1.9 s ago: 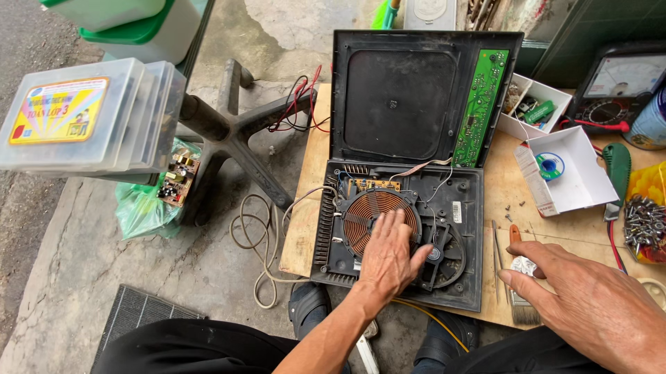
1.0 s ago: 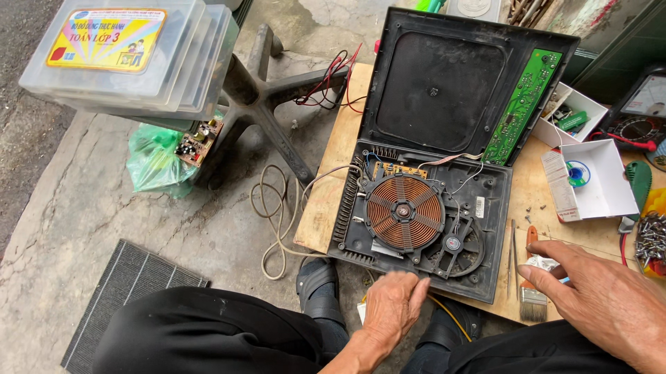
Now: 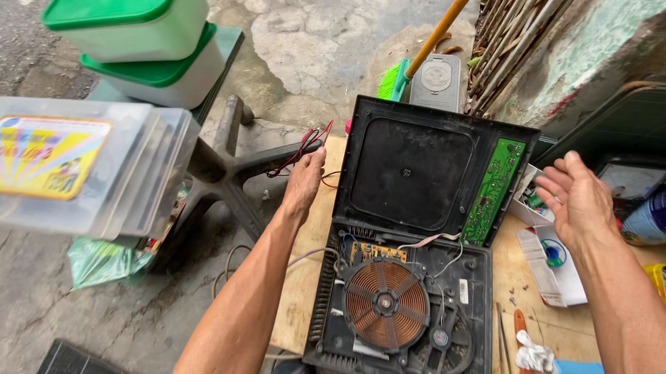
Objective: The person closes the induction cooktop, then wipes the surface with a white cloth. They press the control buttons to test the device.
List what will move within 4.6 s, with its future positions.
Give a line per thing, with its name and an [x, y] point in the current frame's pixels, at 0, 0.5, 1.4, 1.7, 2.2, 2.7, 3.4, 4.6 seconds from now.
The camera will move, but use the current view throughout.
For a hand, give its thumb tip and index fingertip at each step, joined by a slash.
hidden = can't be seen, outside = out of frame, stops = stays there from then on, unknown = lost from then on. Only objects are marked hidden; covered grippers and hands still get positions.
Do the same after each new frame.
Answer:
black induction cooktop top cover: [432, 171] [433, 175] [437, 202] [436, 215] [432, 240] [408, 299] [409, 298] [406, 308]
left hand: [322, 148]/[327, 157] [339, 124]/[359, 137] [319, 152]/[347, 151] [326, 168]/[333, 181] [327, 216]/[321, 214] [319, 291]/[302, 253] [326, 295]/[314, 256] [323, 302]/[315, 274]
right hand: [570, 154]/[553, 163] [556, 131]/[537, 141] [590, 190]/[558, 179] [569, 205]/[569, 215] [540, 260]/[542, 256] [508, 358]/[524, 300] [488, 325]/[512, 297] [488, 329]/[500, 304]

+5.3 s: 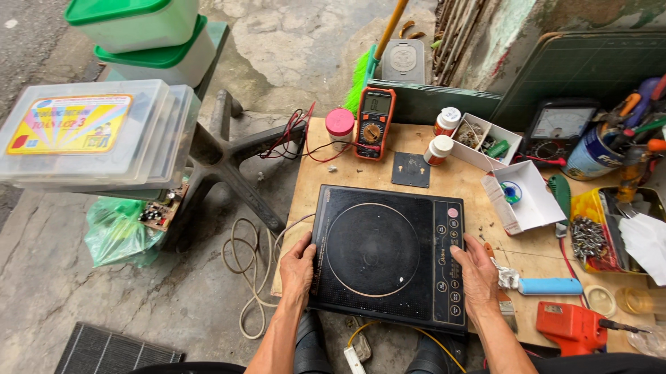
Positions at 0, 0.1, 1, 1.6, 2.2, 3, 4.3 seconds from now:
left hand: [313, 246]/[310, 234] [313, 246]/[309, 234] [310, 250]/[305, 251] [305, 275]/[298, 290] [304, 278]/[298, 296] [308, 280]/[304, 293] [302, 290]/[307, 301]
right hand: [454, 250]/[464, 234] [454, 251]/[466, 235] [450, 250]/[461, 247] [459, 258]/[463, 260] [462, 262]/[465, 259] [466, 264]/[469, 260] [462, 259]/[464, 260]

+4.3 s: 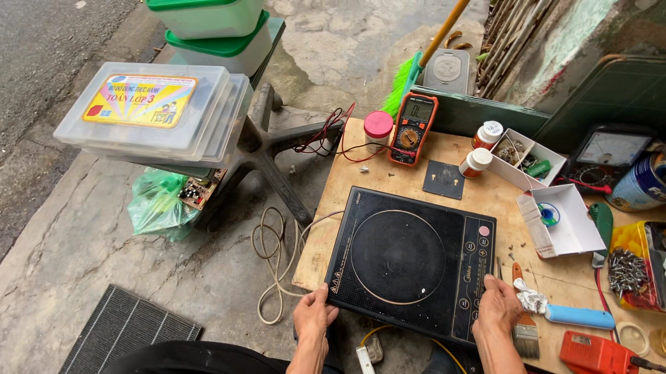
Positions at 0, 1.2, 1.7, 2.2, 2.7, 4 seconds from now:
left hand: [323, 283]/[327, 295] [328, 290]/[336, 297] [331, 249]/[322, 244] [349, 188]/[348, 207] [342, 188]/[342, 202] [357, 184]/[351, 183]
right hand: [488, 276]/[491, 277] [483, 273]/[488, 273] [483, 269]/[486, 275] [483, 269]/[485, 275] [486, 270]/[489, 276] [475, 209]/[482, 211]

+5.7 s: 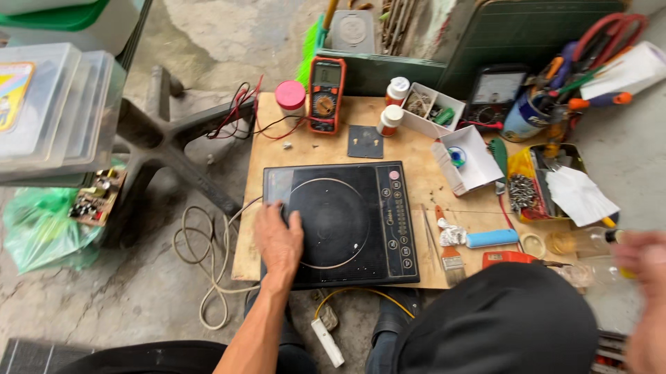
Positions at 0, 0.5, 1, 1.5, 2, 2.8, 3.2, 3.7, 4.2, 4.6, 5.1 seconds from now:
crumpled white cloth: [451, 234] [445, 231] [444, 217] [390, 226] [371, 227] [370, 246] [381, 245] [387, 249] [393, 251] [373, 230] [365, 232]
left hand: [295, 214]/[280, 202] [274, 222]/[272, 232] [276, 213]/[268, 219] [361, 213]/[378, 217] [342, 216]/[352, 210] [358, 211]/[367, 201] [350, 221]/[387, 237] [360, 241]/[370, 240] [388, 239]/[387, 240] [384, 236]/[385, 237] [262, 257]/[244, 245]
right hand: [644, 253]/[629, 240] [445, 235]/[454, 221] [445, 218]/[449, 217] [399, 224]/[393, 223] [394, 238]/[387, 235] [383, 242]/[371, 233] [388, 234]/[380, 232] [398, 239]/[396, 237] [404, 228]/[402, 233] [385, 246]/[382, 232] [374, 239]/[368, 229]

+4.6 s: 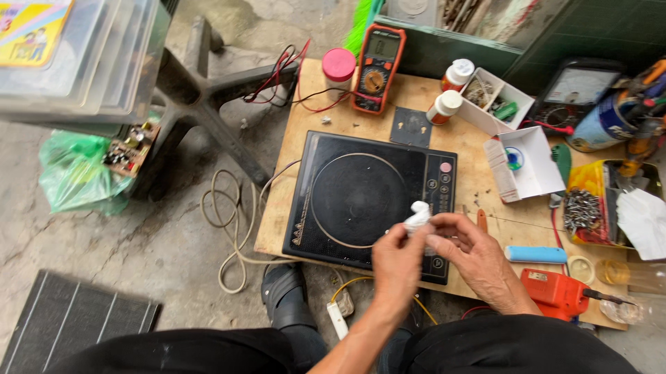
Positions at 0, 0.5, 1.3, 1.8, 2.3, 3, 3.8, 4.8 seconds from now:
crumpled white cloth: [418, 219] [406, 218] [385, 236] [389, 264] [408, 262] [418, 164] [334, 279] [378, 267]
left hand: [428, 228]/[429, 229] [293, 226]/[275, 210] [318, 242]/[275, 230] [304, 236]/[281, 214] [405, 280]/[411, 255] [287, 215]/[264, 207] [299, 228]/[285, 218] [297, 228]/[291, 220]
right hand: [430, 239]/[428, 223] [414, 228]/[410, 216] [397, 254]/[375, 241] [396, 263]/[387, 246] [410, 254]/[401, 248] [420, 161]/[419, 151] [345, 279]/[331, 280] [389, 274]/[377, 265]

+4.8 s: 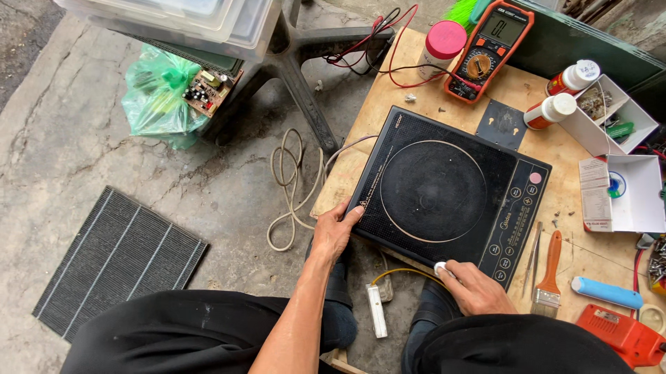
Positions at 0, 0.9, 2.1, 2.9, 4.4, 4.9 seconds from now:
crumpled white cloth: [440, 269] [388, 233] [427, 195] [427, 150] [520, 158] [497, 167]
left hand: [361, 209]/[352, 199] [358, 211]/[355, 200] [375, 222]/[355, 202] stops
right hand: [451, 280]/[440, 267] [397, 238]/[387, 227] [434, 198]/[429, 190] [431, 158]/[432, 171] [530, 175]/[529, 161] [504, 158]/[504, 158]

